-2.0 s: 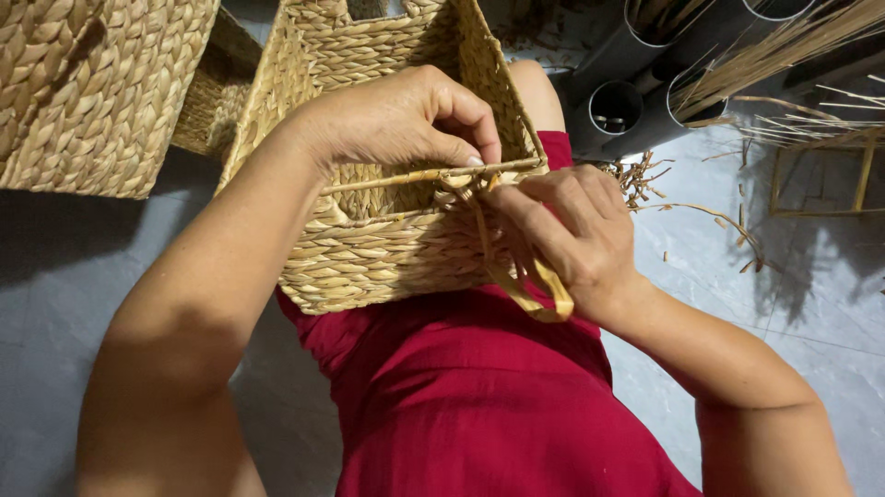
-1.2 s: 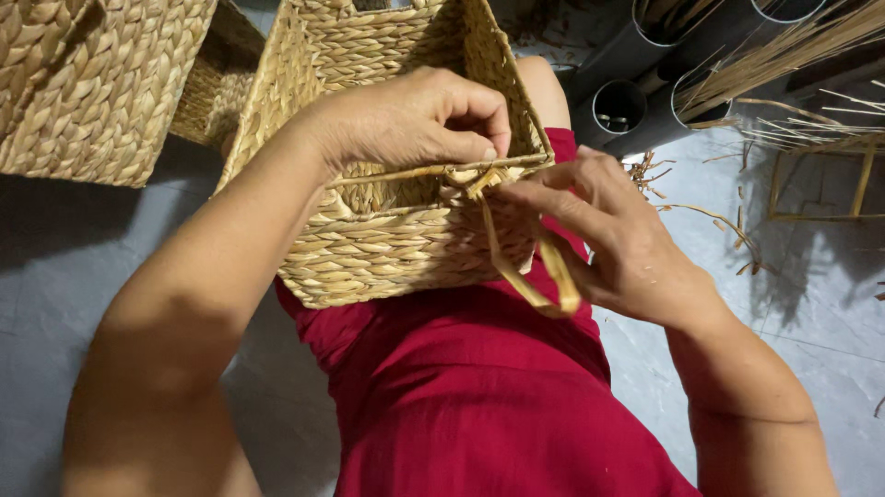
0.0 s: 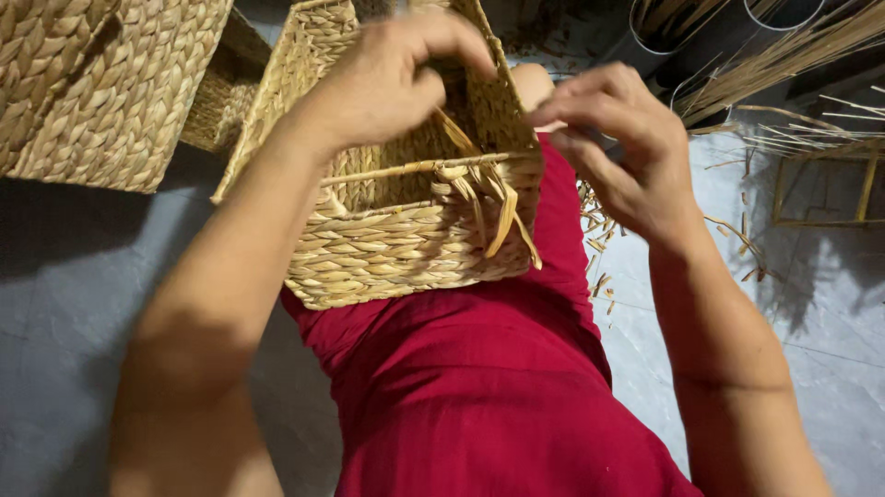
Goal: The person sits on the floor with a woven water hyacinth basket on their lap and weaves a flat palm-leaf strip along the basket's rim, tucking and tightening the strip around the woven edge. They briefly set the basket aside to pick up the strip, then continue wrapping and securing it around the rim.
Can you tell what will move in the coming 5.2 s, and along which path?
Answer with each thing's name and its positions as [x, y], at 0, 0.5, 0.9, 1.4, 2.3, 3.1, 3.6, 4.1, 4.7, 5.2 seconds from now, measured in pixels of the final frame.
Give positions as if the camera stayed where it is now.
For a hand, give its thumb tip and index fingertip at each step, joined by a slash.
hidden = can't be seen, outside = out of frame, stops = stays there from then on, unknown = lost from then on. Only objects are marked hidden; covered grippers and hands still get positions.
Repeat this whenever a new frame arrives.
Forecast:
woven water hyacinth basket: [390, 159] [389, 160] [391, 156] [385, 159] [390, 159] [390, 157] [391, 158] [389, 153] [364, 150] [361, 147]
long flat tan leaf strip: [501, 214] [472, 146] [475, 124] [508, 125] [529, 122] [524, 91] [521, 88] [506, 84] [398, 71] [432, 70]
short tan leaf strip: [526, 235] [526, 235] [526, 235] [526, 235] [526, 235] [526, 235] [526, 235] [526, 235] [474, 206] [474, 200]
left hand: [433, 86]/[468, 67] [441, 64]/[430, 67] [422, 32]/[453, 9] [475, 119]/[489, 126] [498, 172]/[514, 173] [503, 177]/[496, 190] [485, 163]/[501, 166] [504, 136]/[497, 154] [407, 98]/[410, 108] [437, 94]/[434, 97]
right hand: [557, 138]/[547, 125] [486, 145]/[451, 139] [476, 99]/[455, 91] [529, 107]/[513, 95] [527, 149]/[518, 131] [515, 192]/[529, 177] [517, 177]/[532, 167] [508, 216]/[505, 171] [462, 247]/[467, 209] [471, 224]/[479, 210]

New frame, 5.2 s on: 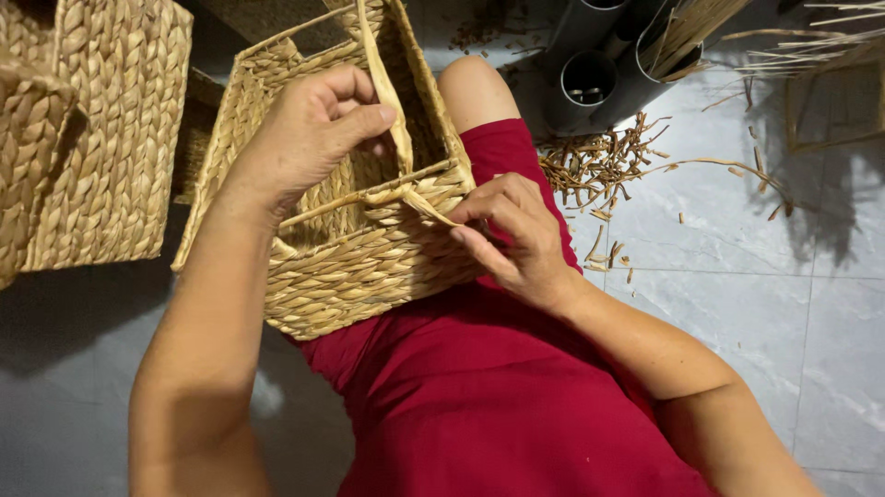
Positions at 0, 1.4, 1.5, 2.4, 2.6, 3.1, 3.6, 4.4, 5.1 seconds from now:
woven water hyacinth basket: [335, 177] [367, 172] [369, 172] [354, 162] [353, 164] [354, 164] stops
long flat tan leaf strip: [383, 86] [503, 49] [507, 45] [502, 42] [501, 41] [478, 51] [515, 109] [535, 41] [518, 34]
short tan leaf strip: [436, 214] [493, 208] stops
left hand: [394, 108]/[393, 111] [484, 145]/[481, 155] [484, 145]/[481, 153] [458, 182]/[461, 165] [459, 183]/[468, 157] [462, 187]/[472, 164] [469, 181]/[477, 149] [508, 123]/[468, 103] [461, 110]/[446, 113]
right hand: [457, 230]/[462, 215] [512, 157]/[512, 142] [517, 143]/[512, 122] unknown

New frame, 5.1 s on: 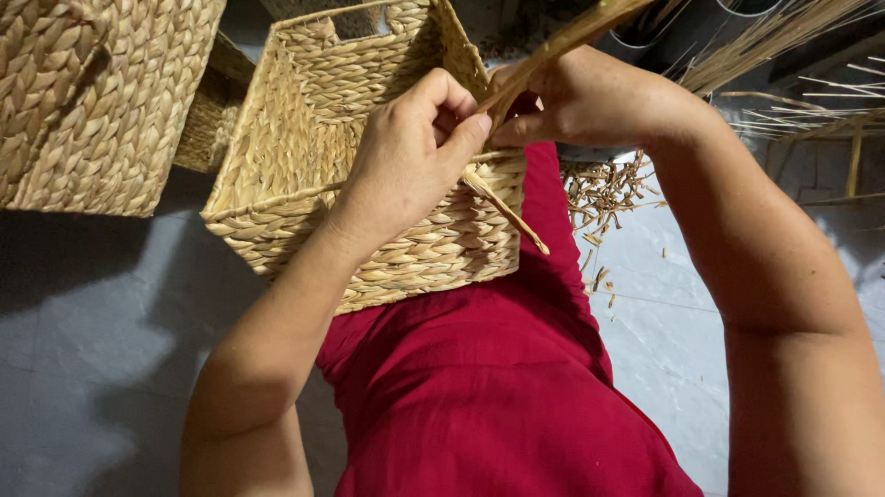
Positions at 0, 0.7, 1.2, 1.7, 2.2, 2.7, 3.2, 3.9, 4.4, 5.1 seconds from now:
long flat tan leaf strip: [546, 58] [515, 51] [510, 56] [531, 57] [643, 280] [567, 194] [633, 149] [563, 147] [567, 157] [553, 158]
short tan leaf strip: [509, 214] [509, 214] [509, 214] [509, 214] [509, 214] [509, 214] [509, 214] [524, 157] [546, 138] [516, 195]
left hand: [482, 121]/[465, 122] [494, 122]/[486, 119] [493, 114]/[487, 108] [506, 123]/[512, 113] [510, 129]/[505, 85] [493, 125]/[503, 100] [487, 192]/[487, 172] [469, 144]/[489, 157] [482, 151]/[511, 157] [502, 142]/[511, 154]
right hand: [497, 141]/[480, 120] [547, 119]/[547, 97] [502, 185]/[518, 169] [514, 180]/[523, 173] [833, 404]/[825, 421] [619, 213]/[586, 209] [662, 146]/[627, 165] [582, 135]/[581, 130] [597, 108]/[609, 90] [530, 164]/[554, 161]

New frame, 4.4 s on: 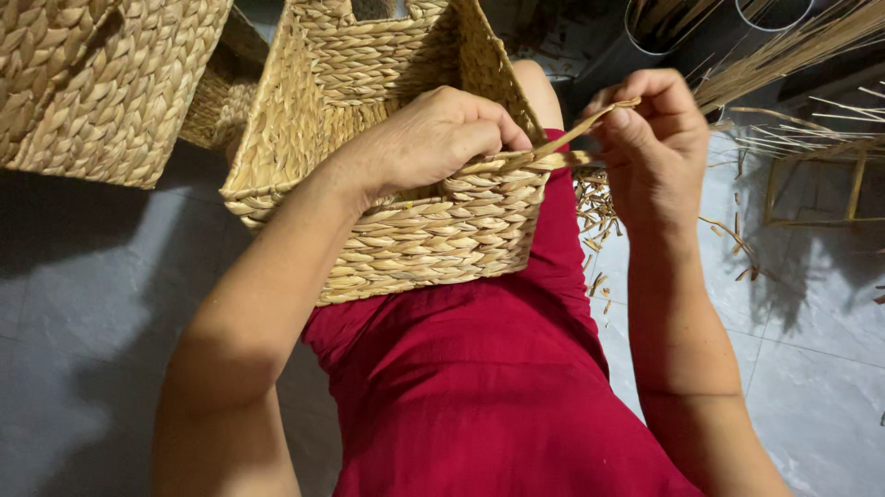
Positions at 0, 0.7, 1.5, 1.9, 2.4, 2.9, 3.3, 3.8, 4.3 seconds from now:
long flat tan leaf strip: [581, 159] [567, 159] [614, 155] [607, 160] [538, 173] [566, 189] [522, 179] [525, 179] [528, 192]
short tan leaf strip: [570, 135] [534, 193] [516, 198] [512, 195] [514, 193] [511, 201] [498, 185] [500, 187] [503, 198]
left hand: [495, 147]/[524, 155] [516, 139]/[523, 152] [504, 144]/[513, 154] [513, 143]/[519, 153] [506, 158]/[521, 157] [502, 167]/[513, 163] [503, 149]/[493, 153] [512, 154]/[501, 152] [514, 172]/[504, 167]
right hand: [616, 110]/[629, 93] [542, 164]/[568, 162] [540, 198]/[531, 177] [536, 191]/[533, 171] [535, 204]/[526, 163] [557, 194]/[548, 170] [544, 172]/[532, 161] [533, 164]/[531, 155] [534, 178]/[535, 169]

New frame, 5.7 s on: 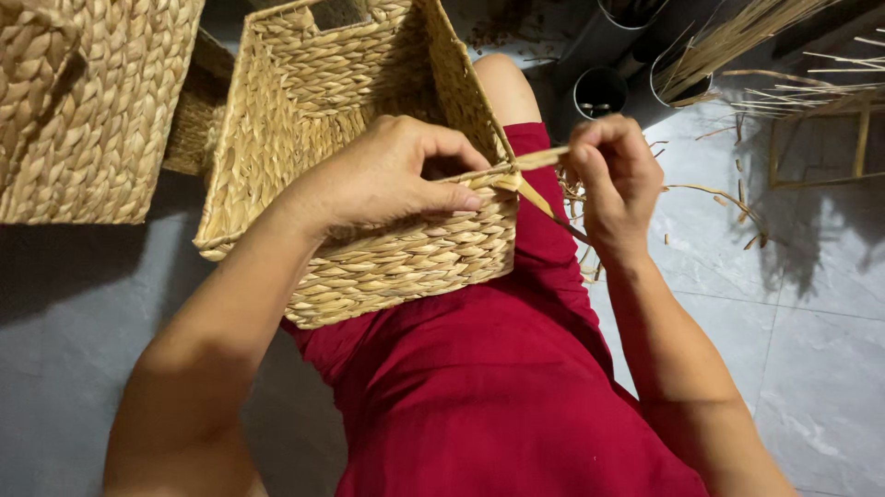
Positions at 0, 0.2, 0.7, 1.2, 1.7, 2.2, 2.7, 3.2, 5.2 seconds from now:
woven water hyacinth basket: [364, 162] [358, 165] [359, 165] [359, 163] [358, 155] [358, 155] [358, 155] [346, 170] [323, 178]
long flat tan leaf strip: [546, 207] [546, 207] [577, 141] [531, 126] [549, 144] [540, 153] [548, 155] [562, 200] [553, 170]
short tan leaf strip: [542, 157] [541, 163] [540, 148] [523, 140] stops
left hand: [484, 195]/[487, 176] [488, 174]/[495, 166] [483, 113]/[491, 163] [468, 97]/[484, 154] [455, 114]/[467, 106] outside [327, 354]/[348, 290] [390, 230]/[385, 215] [397, 225]/[395, 189]
right hand: [579, 144]/[582, 143] [580, 153]/[584, 148] [584, 136]/[594, 130] [534, 112]/[541, 112] [568, 135]/[548, 142] [544, 153]/[527, 155] [556, 155]/[543, 157] [625, 146]/[612, 147] unknown

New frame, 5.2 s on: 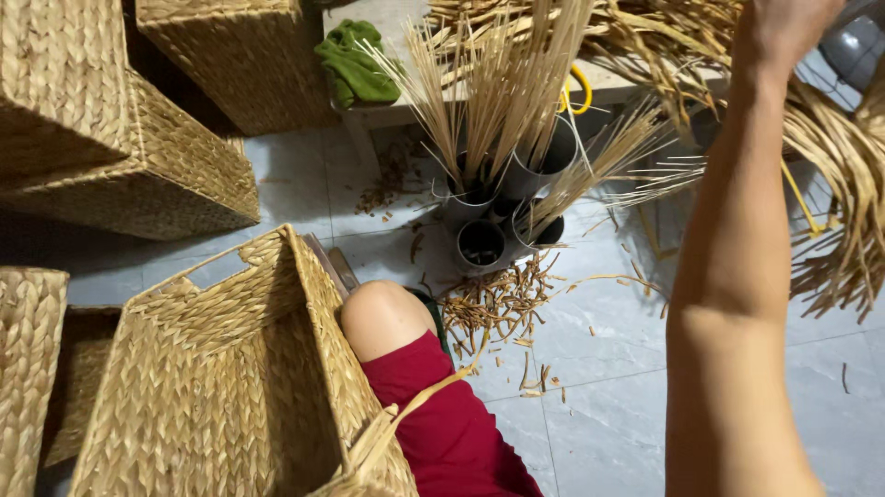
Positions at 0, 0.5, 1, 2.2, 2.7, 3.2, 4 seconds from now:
long flat tan leaf strip: [442, 382] [442, 382] [442, 382] [414, 465] [418, 451] [420, 455] [411, 444]
short tan leaf strip: [376, 431] [376, 431] [376, 431] [360, 461] [348, 460] [342, 480] [336, 462]
stiff brownish leaf strip: hidden [489, 290] [457, 460] hidden hidden hidden hidden
left hand: [299, 469]/[287, 436] outside/[391, 461] [493, 496]/outside [329, 480]/[316, 469] [331, 473]/[323, 456] [324, 484]/[319, 458] [324, 480]/[315, 478]

